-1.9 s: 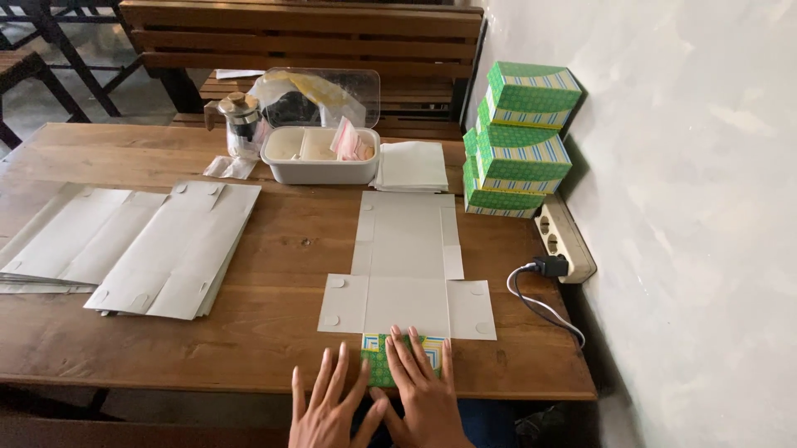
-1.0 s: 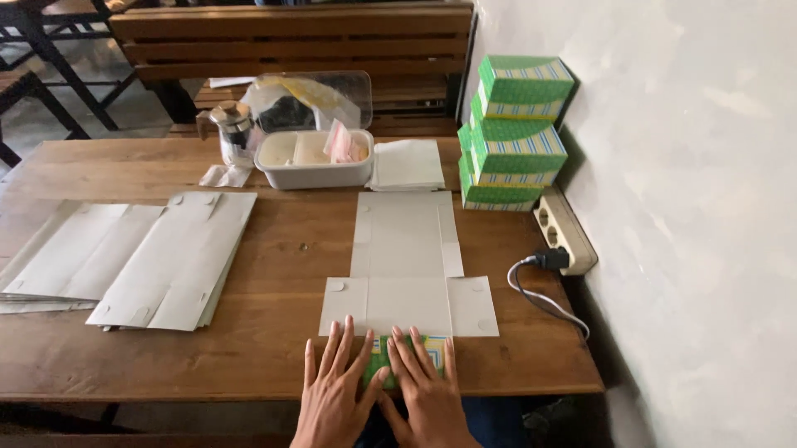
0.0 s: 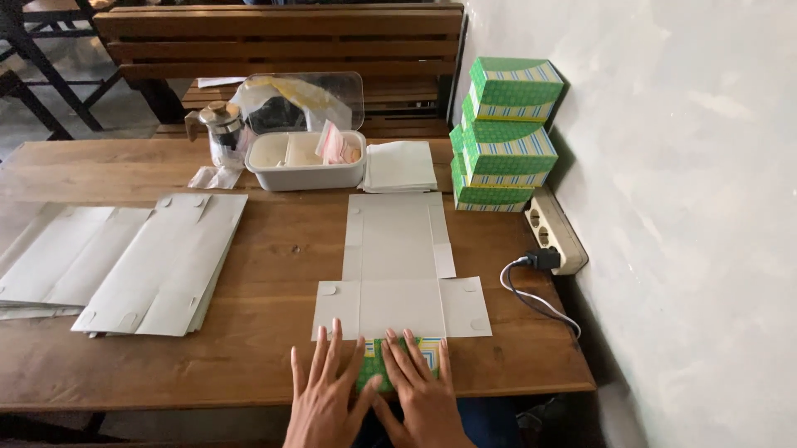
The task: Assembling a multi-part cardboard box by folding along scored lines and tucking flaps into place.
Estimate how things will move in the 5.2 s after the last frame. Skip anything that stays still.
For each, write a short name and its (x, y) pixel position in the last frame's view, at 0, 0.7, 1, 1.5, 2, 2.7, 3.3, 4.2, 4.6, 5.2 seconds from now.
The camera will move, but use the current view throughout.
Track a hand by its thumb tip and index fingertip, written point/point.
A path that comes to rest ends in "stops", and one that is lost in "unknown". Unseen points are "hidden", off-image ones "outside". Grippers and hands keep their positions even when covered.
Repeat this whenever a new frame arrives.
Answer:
left hand: (377, 386)/(363, 341) (378, 390)/(373, 324) (379, 407)/(377, 343) (366, 403)/(345, 346) (348, 347)/(311, 349) (356, 345)/(324, 329) (419, 368)/(387, 323) (443, 383)/(434, 338) stops
right hand: (371, 396)/(381, 343) (393, 378)/(389, 342) (432, 357)/(402, 324) (495, 349)/(490, 352) (484, 359)/(486, 351) (474, 351)/(482, 350) (459, 358)/(462, 320) (453, 367)/(441, 343) (434, 346)/(437, 311) (438, 367)/(442, 325)

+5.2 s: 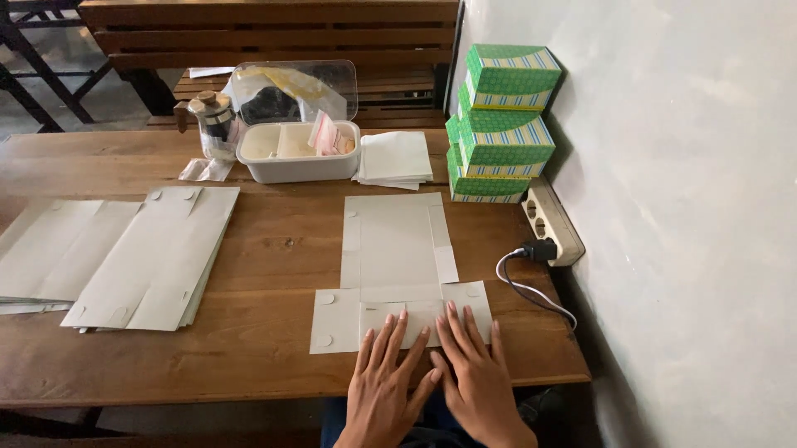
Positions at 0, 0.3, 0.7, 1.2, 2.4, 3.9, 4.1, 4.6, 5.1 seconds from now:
left hand: (439, 372)/(429, 328) (437, 369)/(430, 327) (431, 365)/(432, 330) (432, 368)/(431, 329) (437, 371)/(430, 328) (407, 393)/(376, 331) (398, 398)/(362, 344) (389, 343)/(364, 309) (389, 354)/(365, 318)
right hand: (433, 358)/(437, 316) (440, 377)/(442, 338) (440, 346)/(436, 316) (432, 328)/(435, 294) (433, 330)/(433, 299) (393, 354)/(379, 324) (390, 355)/(382, 326) (389, 359)/(378, 338) (387, 359)/(382, 324)

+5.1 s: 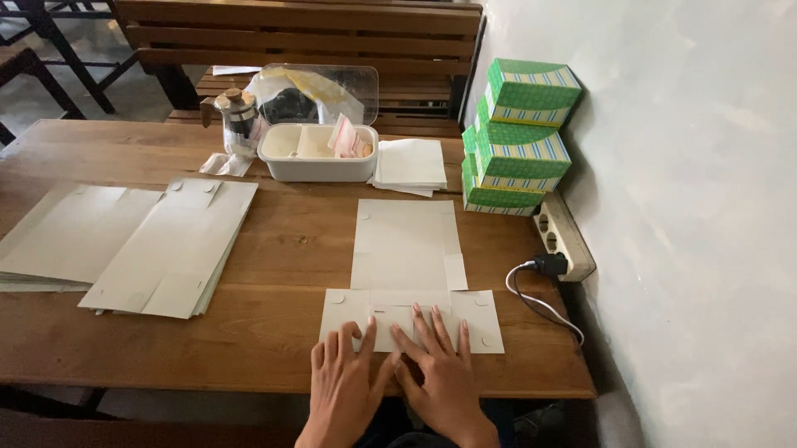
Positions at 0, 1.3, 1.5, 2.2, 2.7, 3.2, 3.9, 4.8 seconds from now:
left hand: (394, 356)/(373, 319) (389, 333)/(374, 303) (390, 357)/(373, 322) (390, 362)/(373, 326) (392, 344)/(373, 309) (391, 379)/(374, 337) (401, 355)/(367, 324) (355, 359)/(358, 360)
right hand: (393, 360)/(389, 326) (393, 359)/(388, 326) (392, 361)/(389, 326) (391, 360)/(390, 325) (392, 359)/(390, 325) (391, 360)/(391, 326) (424, 349)/(433, 309) (506, 350)/(509, 338)

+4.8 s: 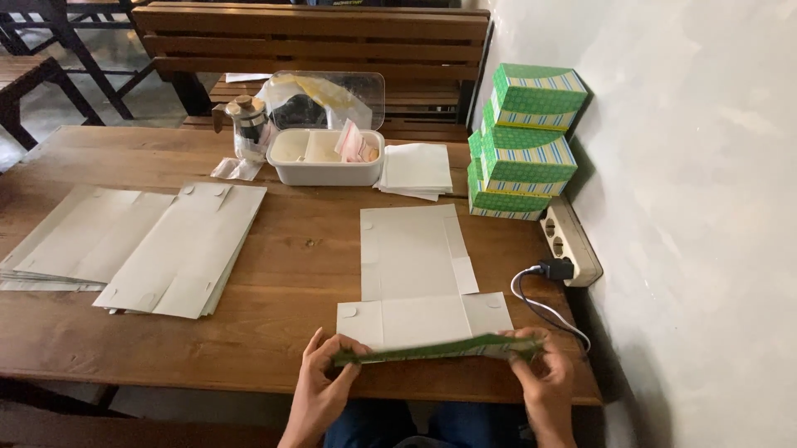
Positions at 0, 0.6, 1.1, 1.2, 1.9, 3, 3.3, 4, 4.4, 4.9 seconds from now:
white cardboard box blank with green patterned outside: (420, 295) (417, 302) (416, 305) (415, 306) (414, 306) (415, 308) (415, 309) (416, 314) stops
left hand: (357, 361)/(361, 362) (348, 368)/(357, 348) (367, 353)/(367, 334) (369, 353)/(371, 335) (383, 386)/(389, 364) (384, 390)/(391, 385) (388, 396)/(396, 392) (398, 418)/(398, 348) (399, 433)/(399, 361) (392, 432)/(385, 369)
right hand: (509, 354)/(512, 343) (514, 344)/(529, 320) (515, 347)/(515, 327) (510, 350)/(512, 325) (468, 389)/(451, 356) (466, 384)/(447, 378) (465, 403)/(448, 390) (462, 405)/(451, 344) (457, 409)/(448, 352) (470, 411)/(466, 339)

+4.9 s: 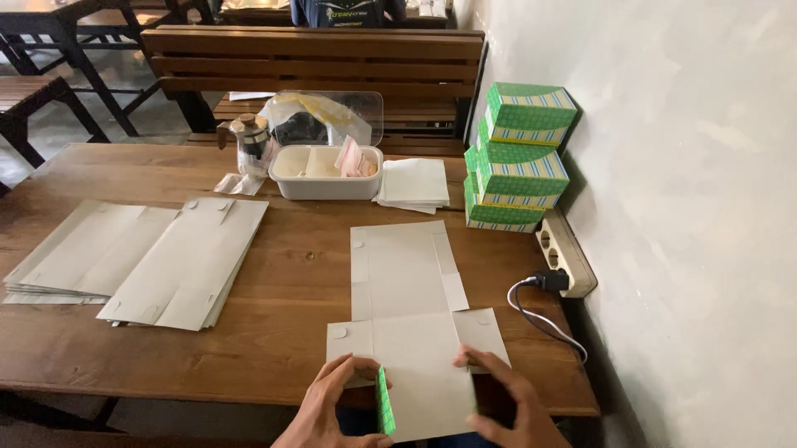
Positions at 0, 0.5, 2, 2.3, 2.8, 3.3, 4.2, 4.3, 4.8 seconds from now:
white cardboard box blank with green patterned outside: (413, 327) (408, 332) (372, 322) stops
left hand: (390, 441)/(383, 379) (380, 437)/(386, 420) (441, 328)/(428, 347) (436, 319)/(422, 337) (426, 318)/(424, 305) (440, 326)/(448, 321) (447, 330)/(457, 327) (447, 331)/(458, 327) (452, 336)/(463, 330)
right hand: (466, 420)/(462, 348) (508, 329)/(484, 290) (455, 411)/(455, 381) (460, 405)/(458, 379) (470, 360)/(464, 345) (465, 350)/(465, 335) (469, 346)/(477, 325) (469, 345)/(477, 325) (474, 340)/(471, 333)

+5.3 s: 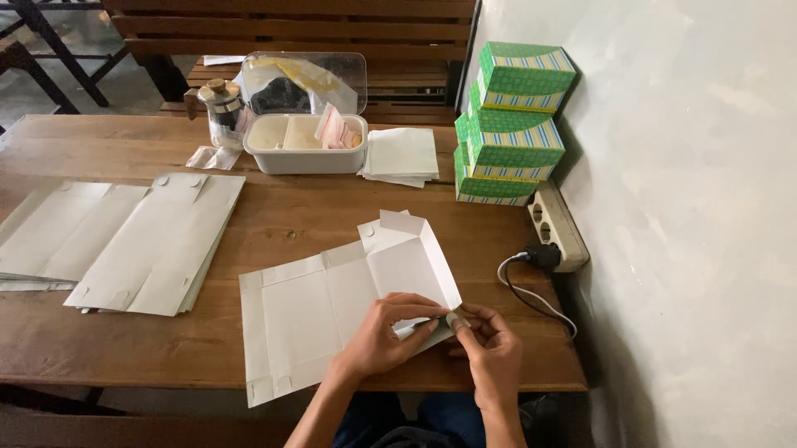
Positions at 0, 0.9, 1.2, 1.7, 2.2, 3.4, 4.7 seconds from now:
left hand: (440, 323)/(452, 315) (440, 323)/(451, 314) (438, 321)/(453, 315) (439, 322)/(453, 317) (436, 316)/(448, 312) (443, 332)/(452, 320) (438, 341)/(445, 332)
right hand: (455, 321)/(460, 309) (458, 322)/(464, 307) (457, 322)/(464, 308) (455, 324)/(464, 308) (457, 321)/(464, 308) (456, 319)/(462, 313) (455, 336)/(450, 333)

